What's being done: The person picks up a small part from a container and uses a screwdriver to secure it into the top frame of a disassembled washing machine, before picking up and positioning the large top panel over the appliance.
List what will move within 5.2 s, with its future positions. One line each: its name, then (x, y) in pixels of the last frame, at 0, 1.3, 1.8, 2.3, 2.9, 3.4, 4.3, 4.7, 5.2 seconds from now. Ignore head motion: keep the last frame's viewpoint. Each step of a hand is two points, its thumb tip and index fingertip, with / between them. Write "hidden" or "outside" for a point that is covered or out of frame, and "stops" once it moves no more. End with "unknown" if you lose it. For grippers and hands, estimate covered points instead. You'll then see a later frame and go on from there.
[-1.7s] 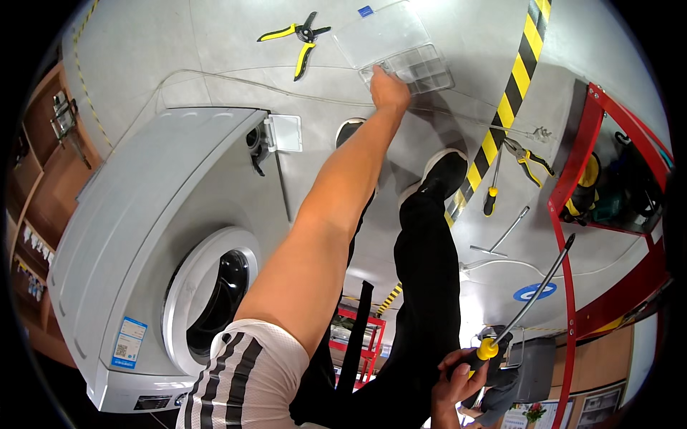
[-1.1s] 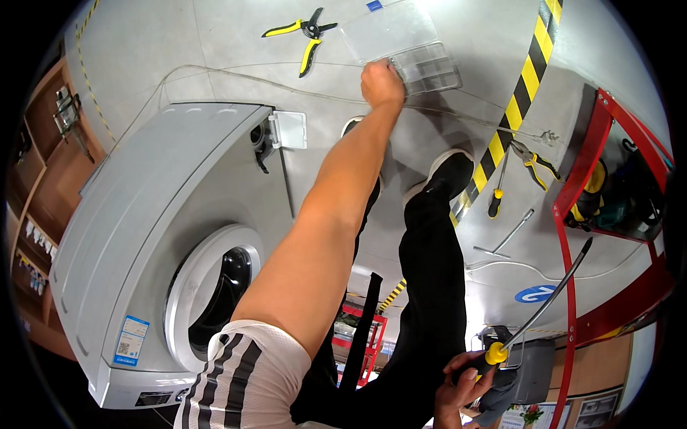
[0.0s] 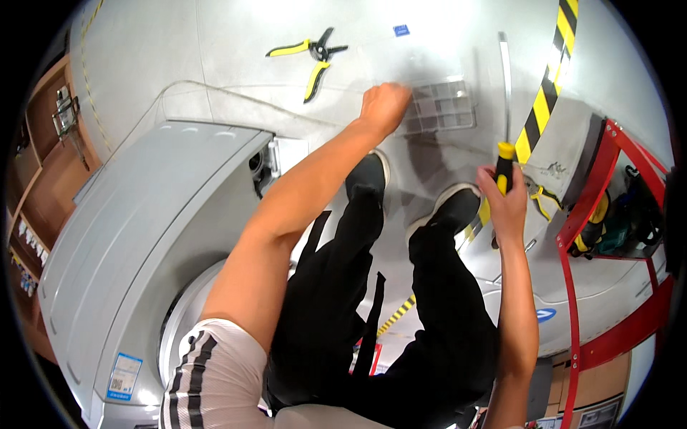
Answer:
long yellow and black screwdriver: (506, 151) (483, 108) (482, 112) (483, 112) (483, 112) (485, 114) (488, 116) (502, 111) (542, 167)
clear plastic compartment box: (427, 99) (428, 109) (427, 114) (429, 113) (426, 115) (426, 116) (429, 116) (438, 107) (460, 113)
small metal screw: hidden hidden hidden hidden hidden hidden hidden (391, 84) (343, 140)
left hand: (404, 99)/(400, 101) (402, 113)/(400, 104) (403, 114)/(401, 105) (403, 113)/(404, 103) (403, 113)/(402, 108) (406, 112)/(407, 105) (409, 104)/(406, 103) (389, 76)/(393, 82) (334, 129)/(347, 128)
right hand: (483, 173)/(491, 170) (460, 124)/(467, 122) (458, 128)/(468, 124) (458, 128)/(467, 124) (458, 128)/(468, 124) (463, 130)/(471, 127) (464, 129)/(473, 126) (479, 122)/(486, 124) (522, 180)/(527, 181)

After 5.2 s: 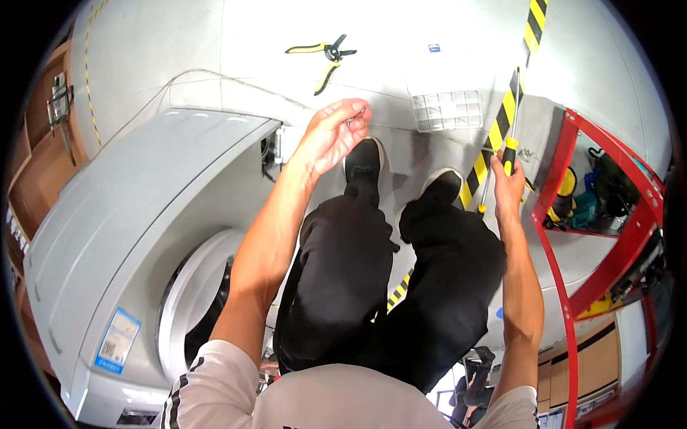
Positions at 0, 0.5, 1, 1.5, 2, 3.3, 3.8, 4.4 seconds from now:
long yellow and black screwdriver: (511, 145) (471, 423) outside outside hidden hidden hidden hidden
small metal screw: (362, 113) (220, 334) outside outside (97, 413) (72, 378) (66, 368) hidden
left hand: (356, 103)/(365, 105) (261, 413)/(279, 406) outside outside (96, 409)/(93, 409) (68, 374)/(68, 375) (63, 365)/(67, 371) (59, 353)/(69, 363)
right hand: (495, 156)/(499, 158) outside/(482, 417) outside unknown

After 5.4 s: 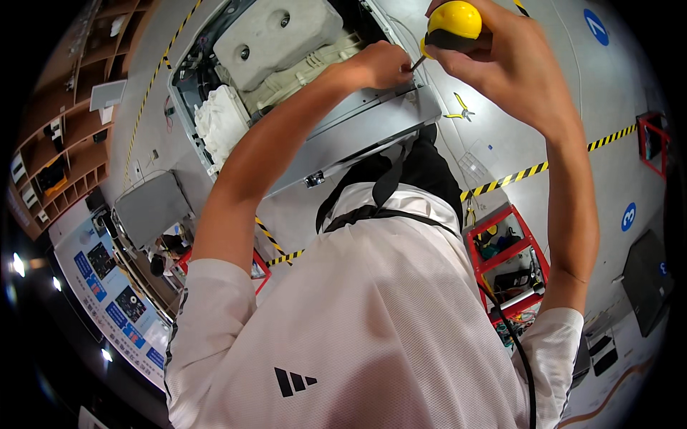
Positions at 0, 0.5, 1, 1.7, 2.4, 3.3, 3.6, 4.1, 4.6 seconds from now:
long yellow and black screwdriver: (438, 43) (437, 45) (430, 47) (413, 51) (394, 57) (430, 48) (432, 50) (432, 55) (436, 50)
left hand: (409, 74)/(407, 68) (409, 72)/(399, 72) (409, 74)/(402, 70) (397, 76)/(391, 74) (396, 75)/(387, 74) (435, 68)/(428, 57) (434, 67)/(429, 59) (433, 70)/(432, 63) (440, 67)/(443, 58)
right hand: (451, 53)/(450, 23) (442, 62)/(438, 30) (443, 63)/(438, 34) (428, 57)/(420, 20) (423, 59)/(402, 24) (461, 35)/(446, 4) (468, 42)/(457, 15) (433, 52)/(449, 25) (453, 41)/(460, 13)

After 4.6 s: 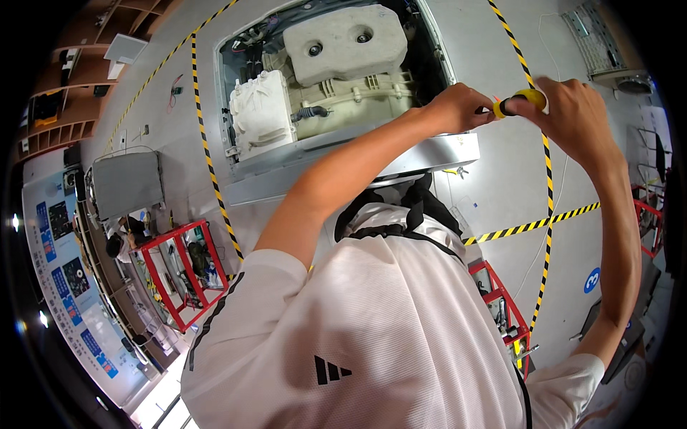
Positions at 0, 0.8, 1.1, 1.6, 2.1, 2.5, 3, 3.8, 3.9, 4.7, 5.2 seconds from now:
long yellow and black screwdriver: (502, 108) (501, 112) (503, 110) (501, 108) (500, 110) (498, 110) (499, 111) (494, 115) (494, 114) (517, 140) (516, 168)
small metal screw: hidden hidden hidden hidden hidden hidden hidden hidden hidden (417, 103) (435, 103)
left hand: (495, 121)/(496, 116) (494, 123)/(494, 114) (496, 122)/(495, 114) (492, 121)/(493, 114) (492, 120)/(493, 115) (496, 123)/(491, 117) (496, 125)/(488, 116) (412, 107)/(424, 104) (410, 104)/(423, 105) (412, 99)/(416, 103) (424, 96)/(430, 101)
right hand: (526, 107)/(535, 91) (521, 106)/(547, 113) (528, 108)/(540, 99) (520, 97)/(541, 101) (526, 99)/(538, 90) (518, 114)/(532, 101) (521, 115)/(530, 102) (512, 120)/(515, 107) (511, 117)/(514, 105) (533, 162)/(542, 144) (524, 194)/(536, 177)

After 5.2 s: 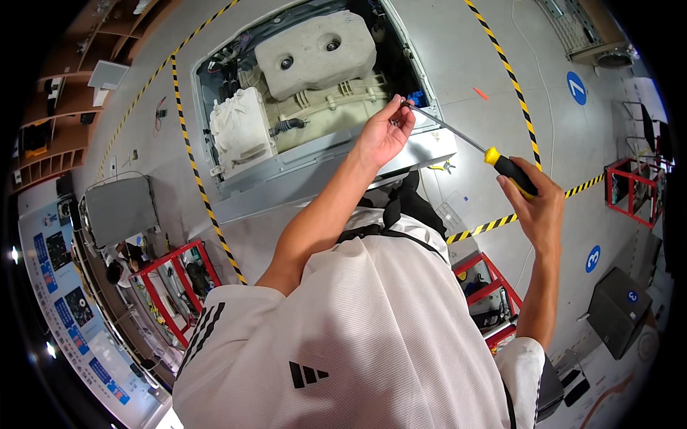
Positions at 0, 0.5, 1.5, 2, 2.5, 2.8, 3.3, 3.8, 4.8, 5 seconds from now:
long yellow and black screwdriver: (493, 157) (493, 165) (490, 149) (486, 138) (463, 94) (458, 83) stops
small metal screw: (406, 102) (417, 114) (436, 109) (431, 108) hidden hidden hidden hidden hidden hidden
small metal screw: (395, 123) (405, 133) hidden hidden hidden hidden hidden hidden hidden hidden
left hand: (395, 97)/(400, 101) (410, 108)/(414, 112) (446, 119)/(453, 121) (447, 119)/(454, 120) (433, 109)/(440, 111) (451, 101)/(444, 95) (462, 94)/(453, 95) stops
right hand: (504, 181)/(514, 163) (505, 190)/(516, 168) (508, 174)/(505, 158) (506, 161)/(501, 144) (492, 98)/(480, 78) (469, 75)/(471, 58) (477, 61)/(473, 44) (466, 61)/(478, 44) (485, 71)/(489, 55) (474, 64)/(478, 46)

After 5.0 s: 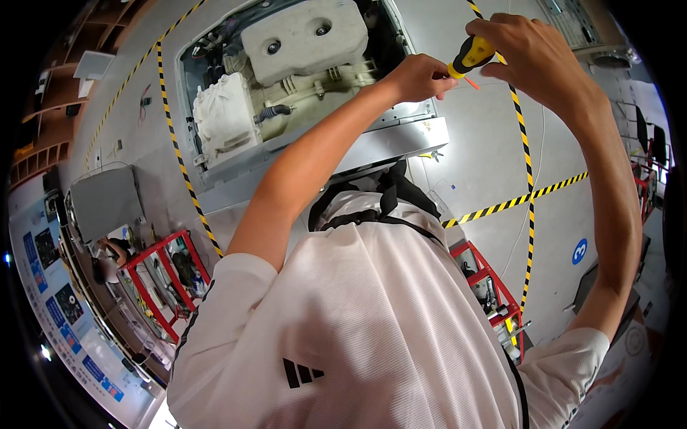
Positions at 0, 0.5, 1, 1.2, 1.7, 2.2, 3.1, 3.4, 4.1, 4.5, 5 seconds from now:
left hand: (457, 85)/(448, 89) (458, 90)/(448, 93) (457, 91)/(446, 94) (456, 90)/(443, 94) (457, 89)/(445, 94) (452, 91)/(445, 91) (452, 92)/(442, 95) (454, 95)/(444, 97) (450, 93)/(441, 97) (341, 103)/(349, 92) (255, 182)/(264, 171)
right hand: (473, 54)/(479, 37) (482, 70)/(492, 57) (475, 67)/(488, 53) (479, 71)/(486, 49) (478, 62)/(503, 61) (472, 65)/(490, 57) (467, 70)/(474, 48) (477, 71)/(484, 53) (465, 73)/(476, 54) (467, 72)/(485, 61) (494, 61)/(499, 46)

